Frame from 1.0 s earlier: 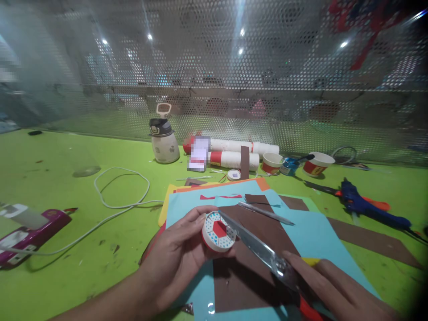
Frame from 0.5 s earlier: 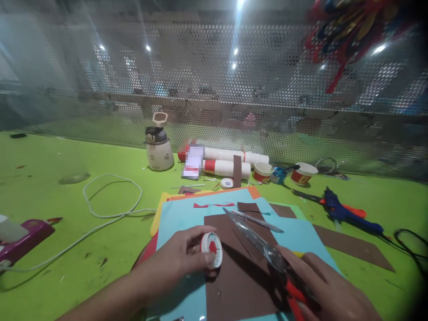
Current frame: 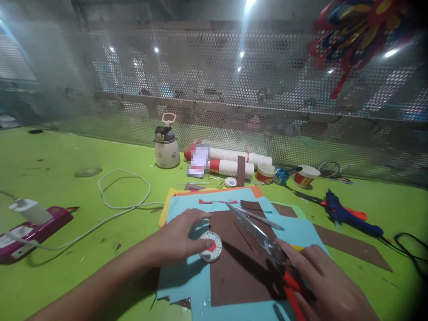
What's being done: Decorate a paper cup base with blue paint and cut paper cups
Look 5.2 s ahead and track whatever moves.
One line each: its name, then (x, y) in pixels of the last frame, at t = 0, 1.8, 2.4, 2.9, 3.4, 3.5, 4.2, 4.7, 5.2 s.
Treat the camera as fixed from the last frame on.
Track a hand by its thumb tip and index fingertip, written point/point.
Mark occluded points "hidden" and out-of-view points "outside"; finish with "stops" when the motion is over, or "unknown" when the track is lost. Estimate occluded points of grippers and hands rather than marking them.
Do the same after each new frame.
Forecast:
scissors with red and yellow handles: (276, 253) (294, 225) (291, 234) (285, 239) (283, 245) (283, 245) (271, 258) (273, 274) (269, 273)
small pointed red paper scrap: hidden outside outside hidden hidden hidden (203, 224) (211, 233) hidden
left hand: (214, 236)/(215, 217) (165, 270)/(160, 277) outside outside unknown
right hand: (296, 275)/(276, 245) (302, 245)/(296, 228) (291, 248)/(291, 230) (286, 255)/(286, 235) (286, 260)/(283, 239) (286, 261)/(282, 240) (295, 274)/(277, 249) (290, 284)/(276, 254) (288, 289)/(272, 258)

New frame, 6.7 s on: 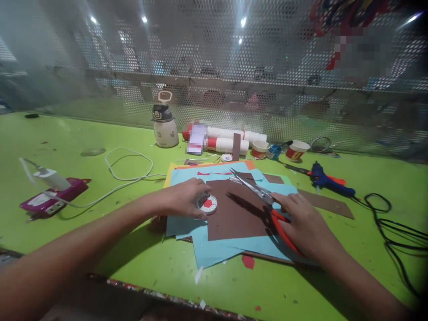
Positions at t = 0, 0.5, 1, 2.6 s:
paper cup base with red hexagon and blue dots: (208, 204) (207, 203) (209, 189) (202, 185)
scissors with red and yellow handles: (267, 199) (274, 205) (272, 217) (276, 240)
left hand: (208, 217)/(213, 192) (212, 214)/(211, 200) (212, 200)/(217, 176) (211, 201)/(206, 175)
right hand: (276, 212)/(268, 198) (275, 214)/(268, 201) (271, 226)/(262, 214) (281, 266)/(266, 231)

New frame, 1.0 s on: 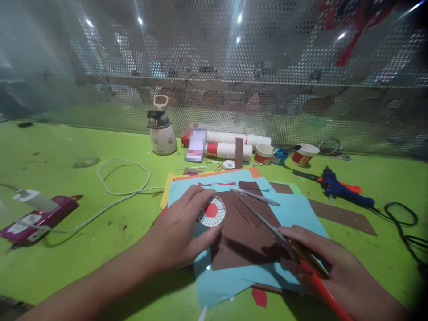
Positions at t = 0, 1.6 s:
paper cup base with red hexagon and blue dots: (212, 211) (204, 209)
scissors with red and yellow handles: (286, 243) (291, 268)
left hand: (216, 224)/(220, 195) (214, 231)/(208, 195)
right hand: (286, 255)/(273, 239) (299, 303)/(278, 255)

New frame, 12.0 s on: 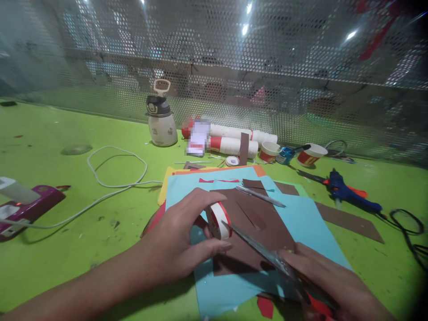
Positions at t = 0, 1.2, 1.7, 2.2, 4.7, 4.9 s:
paper cup base with red hexagon and blue dots: (219, 222) (219, 218) (220, 221) (220, 222) (216, 247) (216, 245)
scissors with red and yellow handles: (282, 266) hidden (279, 261) (281, 263) hidden (297, 253)
left hand: (225, 243)/(229, 203) (224, 235)/(227, 200) (223, 237)/(229, 202) (225, 239)/(230, 203) (214, 214)/(233, 230) (217, 212)/(231, 234)

